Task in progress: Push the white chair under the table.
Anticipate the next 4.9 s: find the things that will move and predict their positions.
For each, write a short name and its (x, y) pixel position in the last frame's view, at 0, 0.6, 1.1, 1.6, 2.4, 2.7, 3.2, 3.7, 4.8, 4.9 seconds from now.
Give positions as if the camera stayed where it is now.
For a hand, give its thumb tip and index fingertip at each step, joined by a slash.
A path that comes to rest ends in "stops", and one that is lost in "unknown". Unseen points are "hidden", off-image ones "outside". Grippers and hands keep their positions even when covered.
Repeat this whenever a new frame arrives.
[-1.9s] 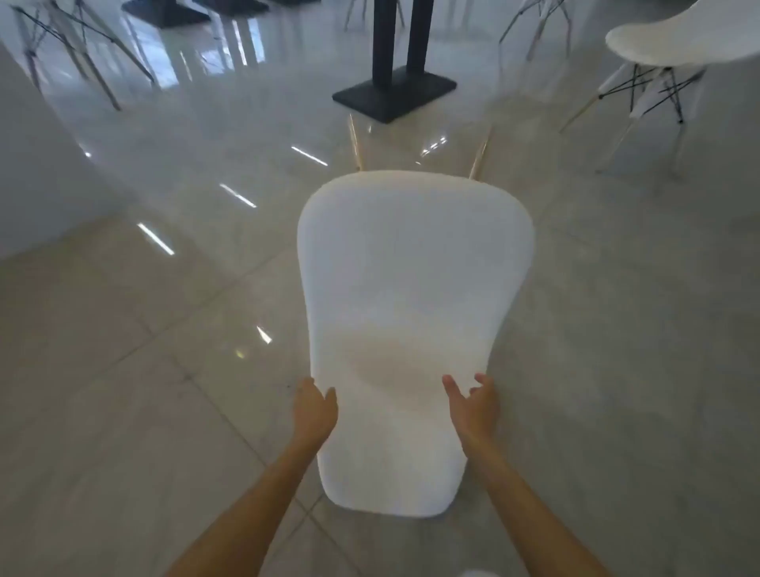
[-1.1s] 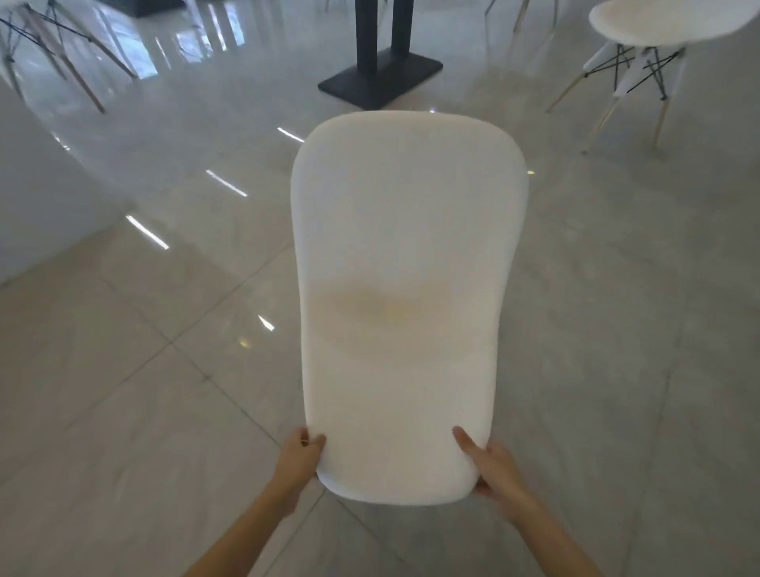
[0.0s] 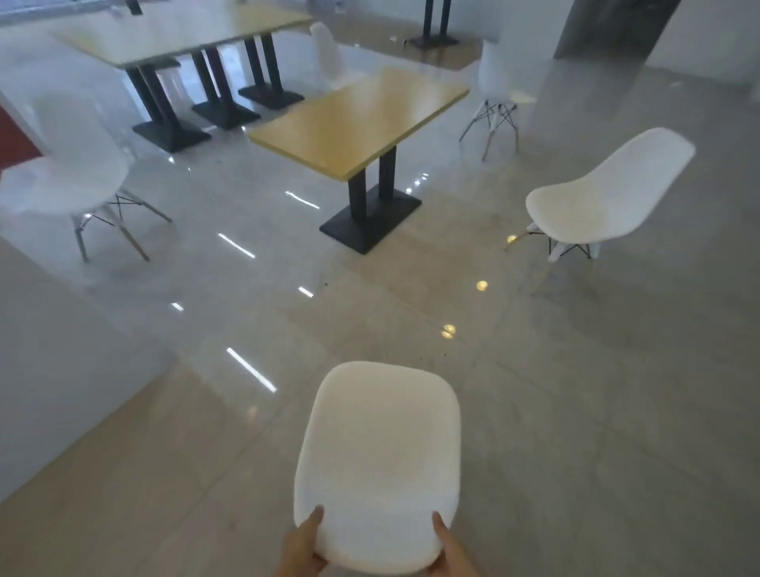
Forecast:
white chair with wooden legs: (380, 466) (395, 412) (433, 321) (434, 232) (436, 200) (437, 203) (447, 207) (445, 210) (413, 197) (413, 198)
left hand: (328, 514)/(321, 525) (371, 430)/(372, 427) (454, 304)/(438, 300) (462, 204)/(449, 207) (482, 157)/(476, 155) (488, 159)/(481, 156) (493, 165)/(478, 177) (494, 187)/(497, 180) (462, 179)/(461, 171) (463, 179)/(461, 172)
right hand: (423, 509)/(428, 513) (431, 449)/(432, 440) (505, 297)/(497, 292) (494, 192)/(491, 186) (489, 149)/(487, 147) (492, 154)/(488, 158) (504, 157)/(500, 163) (513, 169)/(504, 167) (481, 153)/(478, 151) (482, 155)/(477, 153)

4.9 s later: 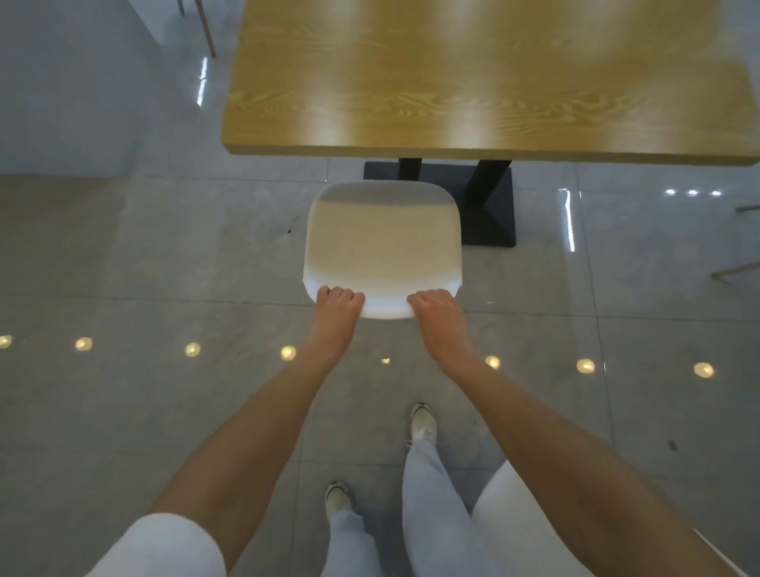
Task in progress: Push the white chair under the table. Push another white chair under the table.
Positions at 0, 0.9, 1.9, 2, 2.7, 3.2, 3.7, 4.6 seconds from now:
white chair with wooden legs: (522, 529) (522, 529) (522, 529) (522, 529) outside outside (730, 495) (674, 441)
left hand: (331, 335)/(347, 319) outside outside outside outside outside outside outside
right hand: (438, 332)/(422, 321) outside outside outside outside outside outside outside

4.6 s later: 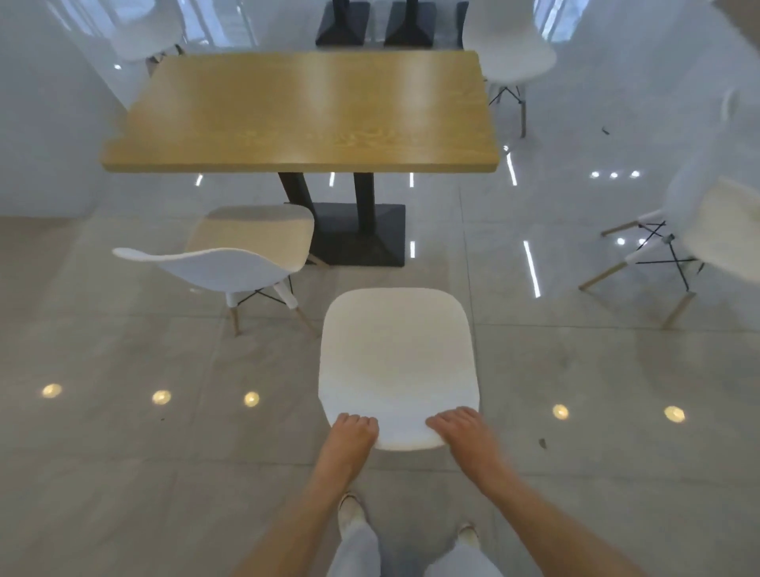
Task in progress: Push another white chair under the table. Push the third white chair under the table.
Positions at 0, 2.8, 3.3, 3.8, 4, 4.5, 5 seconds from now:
white chair with wooden legs: (237, 252) (233, 249) (271, 228) (318, 203) stops
white chair with wooden legs: (398, 366) (404, 260) stops
left hand: (345, 471)/(361, 458) (182, 244)/(186, 243) unknown
right hand: (454, 449)/(441, 447) (376, 260)/(384, 252) unknown

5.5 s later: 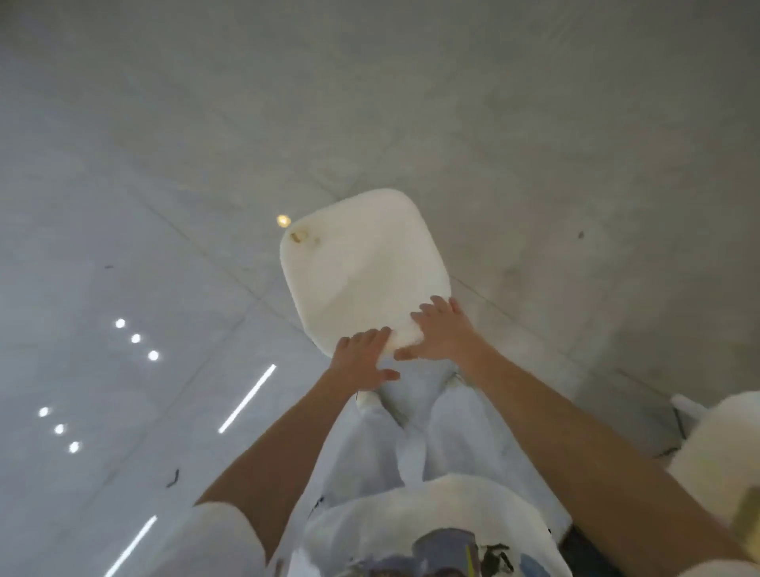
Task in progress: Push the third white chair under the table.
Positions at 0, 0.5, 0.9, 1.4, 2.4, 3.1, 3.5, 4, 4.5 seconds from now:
white chair with stained seat: (366, 274) (392, 334) (414, 379) (374, 372) (365, 390) (490, 474) (529, 499) (529, 497) (552, 523)
left hand: (396, 370)/(385, 332) (315, 467)/(337, 447) (302, 425)/(306, 423) (246, 348)/(263, 358) (255, 301)/(254, 320) (436, 406)/(432, 416) (491, 421)/(495, 443) (491, 425)/(496, 448) (541, 469)/(534, 486)
right hand: (396, 351)/(417, 315) (404, 483)/(406, 478) (343, 515)/(347, 514) (248, 425)/(246, 435) (220, 389)/(232, 383) (383, 480)/(399, 479) (439, 503)/(459, 506) (444, 479)/(481, 500) (465, 533)/(489, 539)

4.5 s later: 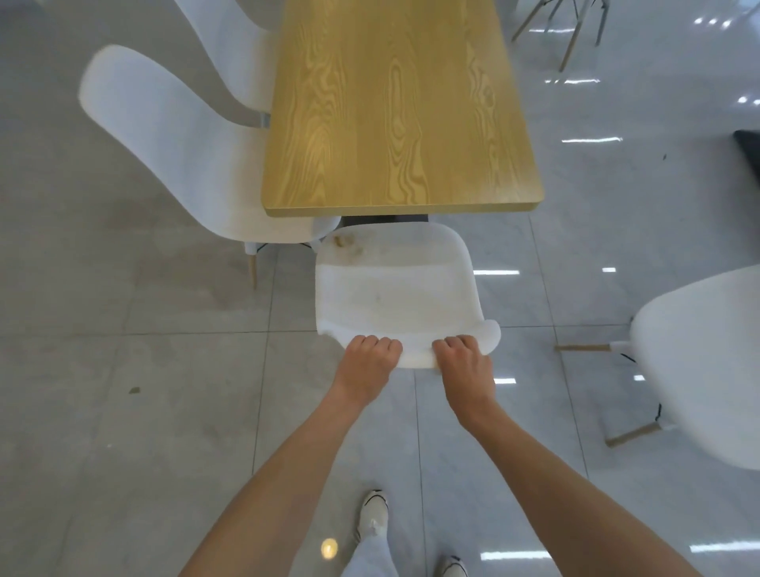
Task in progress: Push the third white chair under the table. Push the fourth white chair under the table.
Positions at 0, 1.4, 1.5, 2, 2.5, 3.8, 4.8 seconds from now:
white chair with stained seat: (398, 295) (449, 307) stops
white chair with wooden legs: (703, 363) (703, 363) (703, 363) (703, 363) (703, 363) (738, 364) (659, 269)
left hand: (361, 374)/(379, 368) (625, 413)/(633, 405) outside outside outside outside outside
right hand: (461, 392)/(448, 376) outside outside outside outside outside outside

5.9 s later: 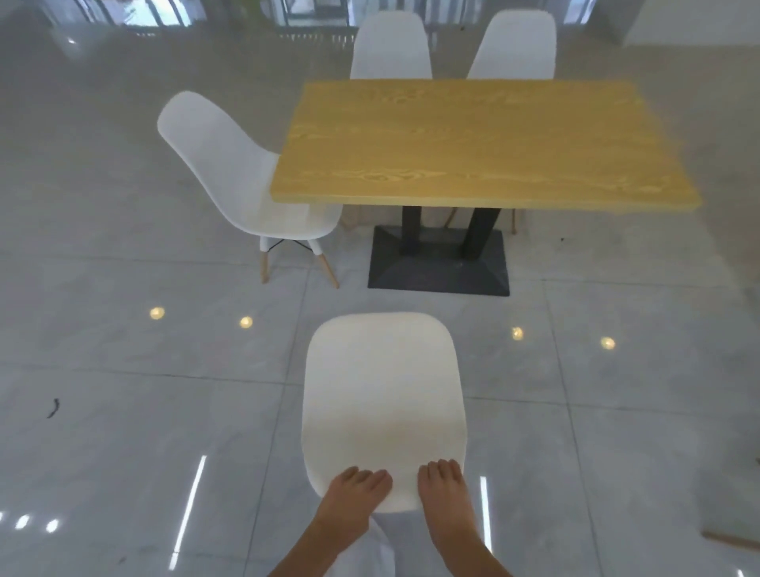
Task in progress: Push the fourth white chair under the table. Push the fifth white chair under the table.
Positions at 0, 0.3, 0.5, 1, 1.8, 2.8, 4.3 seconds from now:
white chair with wooden legs: (384, 407) (383, 400) (380, 379) (374, 320) (379, 280) (376, 279) hidden
left hand: (349, 546)/(382, 509) (350, 529)/(379, 498) (342, 466)/(365, 459) (328, 376)/(354, 363) (339, 318)/(355, 309) (335, 286)/(329, 291) outside
right hand: (446, 533)/(439, 506) (431, 507)/(420, 494) (423, 483)/(407, 470) (398, 381)/(387, 369) (390, 327)/(386, 309) (396, 296)/(401, 298) outside

